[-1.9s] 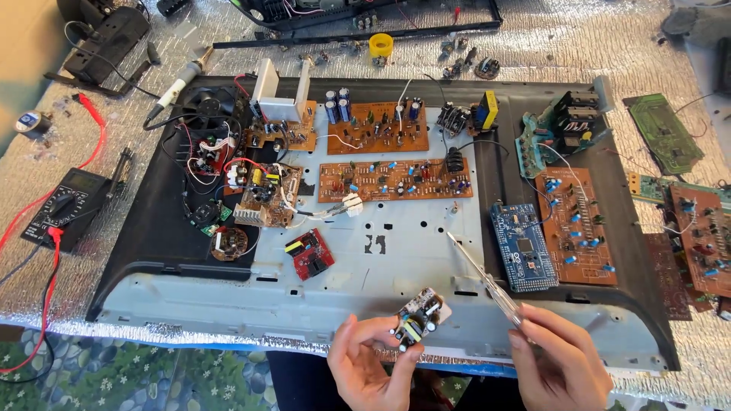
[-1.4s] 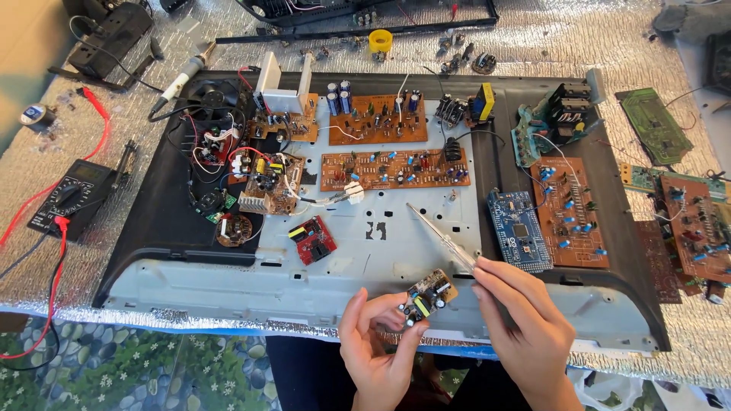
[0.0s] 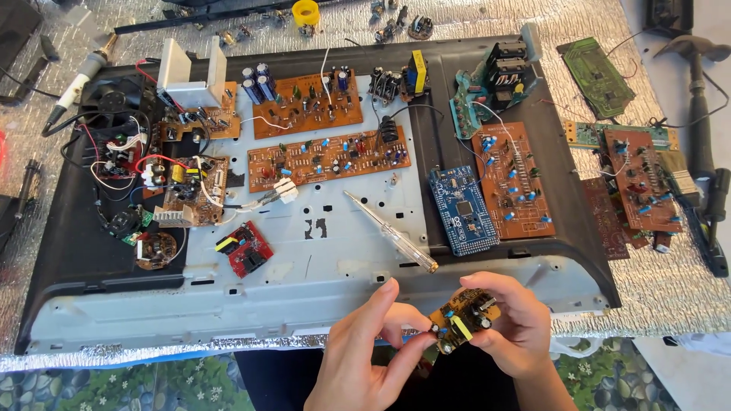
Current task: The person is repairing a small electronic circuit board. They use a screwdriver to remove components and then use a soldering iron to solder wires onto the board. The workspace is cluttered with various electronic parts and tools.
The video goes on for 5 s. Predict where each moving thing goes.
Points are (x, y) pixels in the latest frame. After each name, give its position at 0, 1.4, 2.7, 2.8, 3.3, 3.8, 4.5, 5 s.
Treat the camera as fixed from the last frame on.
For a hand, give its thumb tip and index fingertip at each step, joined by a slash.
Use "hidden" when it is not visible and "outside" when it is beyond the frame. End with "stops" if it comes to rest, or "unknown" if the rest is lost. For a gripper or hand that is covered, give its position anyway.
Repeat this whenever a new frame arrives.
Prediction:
left hand: (427, 336)/(392, 277) (452, 343)/(449, 325) (439, 335)/(446, 336) (443, 331)/(450, 333) (450, 330)/(448, 330) (457, 335)/(452, 325) (448, 327)/(444, 340) (451, 336)/(442, 351)
right hand: (477, 334)/(467, 281) (464, 360)/(475, 297) (453, 325)/(480, 318) (457, 320)/(484, 314) (464, 317)/(476, 312) (460, 324)/(483, 314) (456, 329)/(466, 311) (461, 322)/(467, 311)

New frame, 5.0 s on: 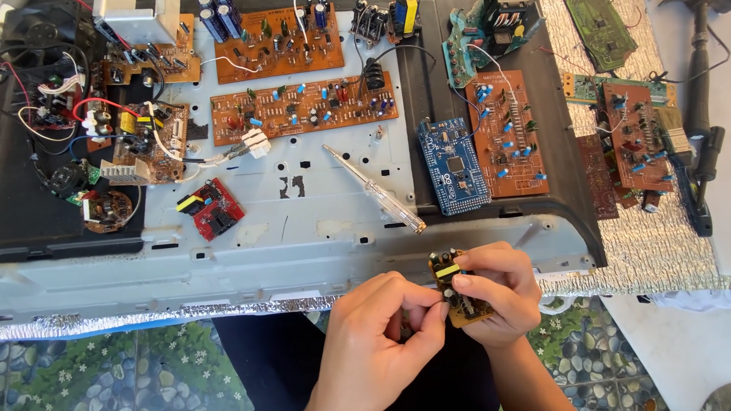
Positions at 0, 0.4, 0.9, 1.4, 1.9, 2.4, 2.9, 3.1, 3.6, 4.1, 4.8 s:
small circuit board with yellow transformer: (458, 288) (458, 288) (493, 272) (498, 276) (498, 273) (482, 280) (481, 272) (488, 268) (485, 277) (493, 277) (492, 278)
left hand: (440, 305)/(431, 320) (441, 302)/(435, 320) (387, 311)/(387, 341) (460, 306)/(459, 291) (462, 299)/(457, 293) (434, 291)/(435, 289) (435, 285)/(436, 284) (441, 279)/(438, 276) (436, 274)/(436, 281) (446, 282)/(442, 290) (452, 289)/(456, 288)
right hand: (450, 289)/(457, 277) (445, 301)/(456, 276) (497, 293)/(518, 229) (526, 284)/(498, 230) (529, 281)/(498, 234) (500, 294)/(499, 254) (490, 295)/(510, 260) (502, 289)/(518, 253) (496, 291)/(505, 263) (502, 288)/(511, 257) (499, 291)/(505, 258)

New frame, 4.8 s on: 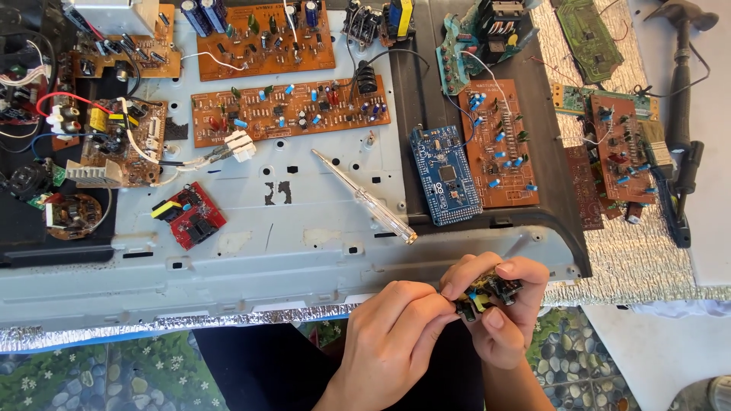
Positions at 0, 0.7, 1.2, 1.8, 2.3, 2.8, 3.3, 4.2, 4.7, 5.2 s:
left hand: (445, 306)/(450, 306) (446, 309)/(446, 300) (445, 315)/(442, 316) (443, 308)/(443, 309) (447, 308)/(449, 309) (444, 306)/(451, 307) (448, 305)/(457, 305) (445, 305)/(448, 302) (455, 299)/(451, 293) (435, 296)/(434, 294)
right hand: (493, 309)/(500, 275) (489, 313)/(509, 294) (488, 320)/(501, 299) (487, 314)/(501, 287) (495, 312)/(510, 280) (500, 314)/(516, 278) (503, 311)/(519, 276) (499, 312)/(519, 277) (503, 297)/(521, 256) (478, 307)/(505, 269)

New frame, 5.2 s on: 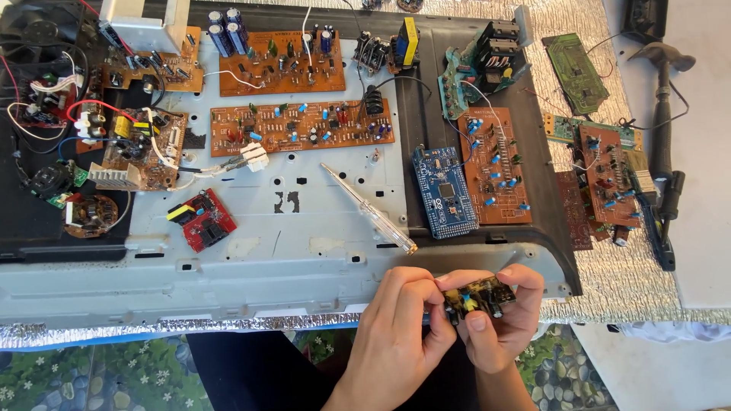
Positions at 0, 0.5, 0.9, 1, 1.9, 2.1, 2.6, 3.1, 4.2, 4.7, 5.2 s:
small circuit board with yellow transformer: (479, 299) (476, 304) (472, 304) (472, 303) (472, 304) (476, 304) (466, 310) (470, 308) (467, 306) (472, 303) (465, 298)
left hand: (435, 302)/(434, 300) (438, 312)/(431, 310) (430, 304)/(428, 302) (430, 302)/(428, 305) (431, 310)/(426, 311) (433, 311)/(428, 315) (424, 308)/(423, 310) (428, 312)/(425, 313) (426, 312)/(422, 313) (427, 307)/(423, 312) (423, 306)/(417, 311)
right hand: (475, 315)/(501, 279) (479, 318)/(501, 281) (471, 318)/(497, 287) (470, 319)/(496, 287) (473, 319)/(499, 280) (482, 319)/(505, 281) (464, 324)/(489, 292) (472, 320)/(494, 282) (473, 323)/(494, 282) (478, 315)/(496, 275) (469, 310)/(486, 274)

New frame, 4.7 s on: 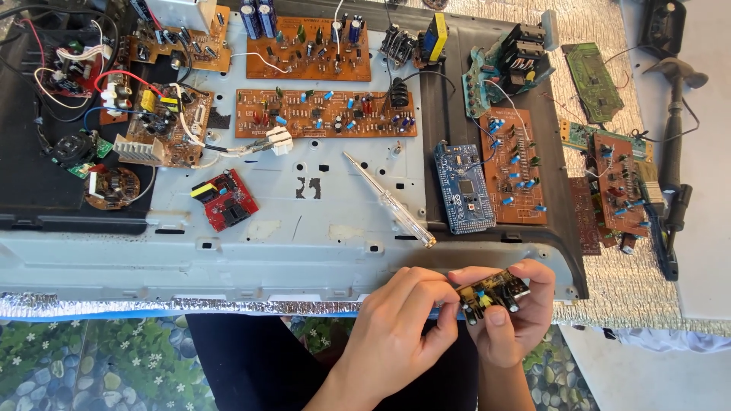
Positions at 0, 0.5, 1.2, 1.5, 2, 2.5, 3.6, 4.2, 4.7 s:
small circuit board with yellow transformer: (492, 296) (484, 291) (500, 306) (503, 306) (526, 298) (534, 294) (536, 299) (525, 308) (527, 305)
left hand: (451, 297)/(447, 301) (443, 297)/(437, 302) (433, 361)/(457, 333) (455, 323)/(462, 298) (485, 322)/(497, 308) (498, 316)/(508, 297) (503, 316)/(494, 313) (487, 327)/(482, 327) (494, 321)/(485, 322)
right hand: (495, 309)/(515, 271) (486, 304)/(504, 270) (527, 329)/(510, 278) (520, 333)/(512, 280) (555, 316)/(516, 270) (554, 296)/(521, 273) (562, 296)/(529, 279) (550, 307)/(522, 286) (553, 301)/(523, 283)

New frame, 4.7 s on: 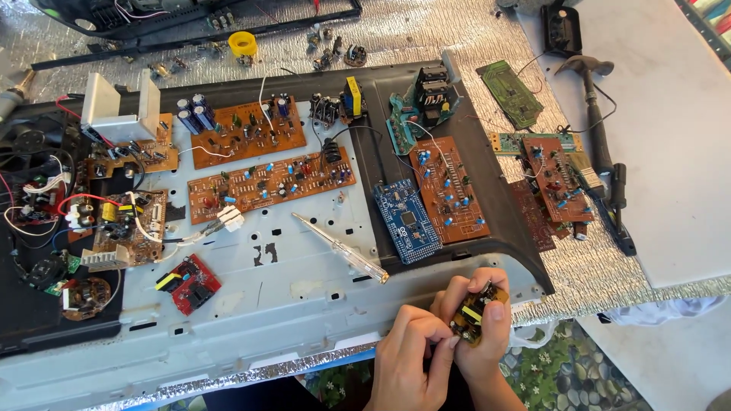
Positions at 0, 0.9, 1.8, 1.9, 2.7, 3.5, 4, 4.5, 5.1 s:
small circuit board with yellow transformer: (477, 313) (475, 318) (478, 320) (481, 319) (479, 320) (477, 323) (481, 323) (485, 324) (497, 83)

